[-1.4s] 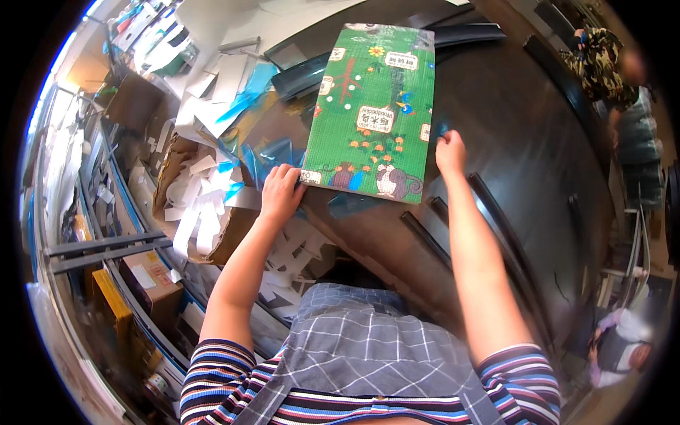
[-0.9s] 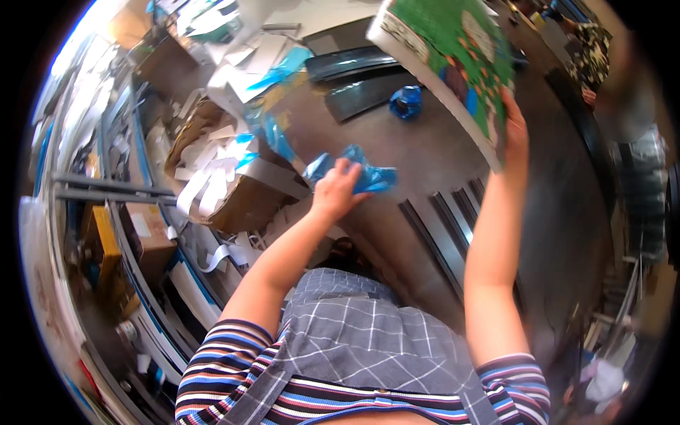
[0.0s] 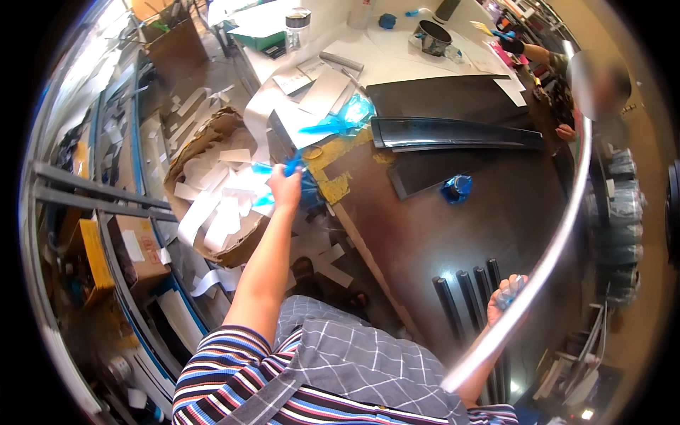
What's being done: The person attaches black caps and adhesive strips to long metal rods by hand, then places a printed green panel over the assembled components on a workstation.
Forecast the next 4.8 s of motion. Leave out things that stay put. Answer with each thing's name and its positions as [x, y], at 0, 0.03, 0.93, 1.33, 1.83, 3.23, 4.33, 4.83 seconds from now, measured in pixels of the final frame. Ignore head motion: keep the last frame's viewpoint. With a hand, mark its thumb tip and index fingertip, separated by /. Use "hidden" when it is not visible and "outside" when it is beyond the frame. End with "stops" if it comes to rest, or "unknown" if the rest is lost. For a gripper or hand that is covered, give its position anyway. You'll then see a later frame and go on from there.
green printed panel: [558, 239] [555, 226] [530, 151] [240, 111] hidden hidden hidden hidden
crumpled bunch of blue plastic film: [294, 170] [281, 165] [287, 115] [283, 292] [242, 365] [246, 327] [237, 287] [252, 286]
small blue film scrap: [262, 185] [262, 185] [262, 185] [262, 185] [262, 185] [262, 185] [318, 184] [273, 240]
left hand: [295, 168]/[282, 167] [297, 162]/[282, 158] [261, 104]/[275, 103] [255, 281]/[255, 269] [241, 371]/[240, 370] [239, 312]/[243, 310] [234, 273]/[236, 274] [248, 272]/[252, 271]
right hand: [527, 284]/[521, 292] [527, 282]/[521, 290] [504, 203]/[502, 208] [301, 130]/[278, 118] unknown

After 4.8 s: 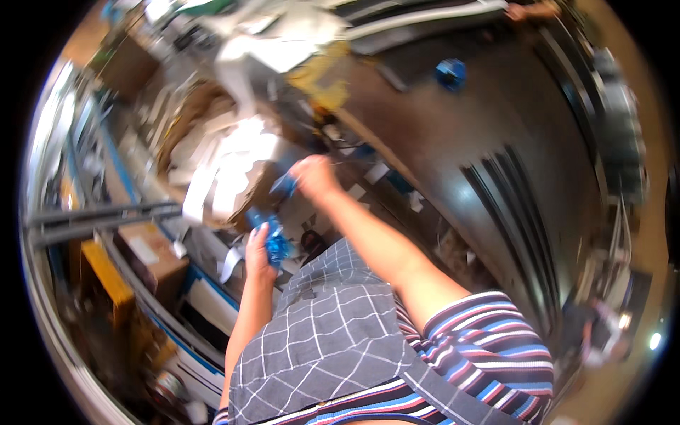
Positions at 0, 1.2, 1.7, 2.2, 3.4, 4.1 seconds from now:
flat yellow strip: hidden [537, 151] [537, 151] [537, 151] [537, 151] [520, 74]
left hand: [266, 225]/[270, 223] [428, 214]/[439, 206] [411, 195]/[424, 173] [499, 191]/[506, 175] [503, 181]/[510, 170] [507, 205]/[510, 191]
right hand: [294, 170]/[296, 176] [476, 268]/[467, 275] [544, 306]/[553, 303] [542, 218]/[541, 212] [545, 210]/[543, 212] [531, 89]/[532, 91]

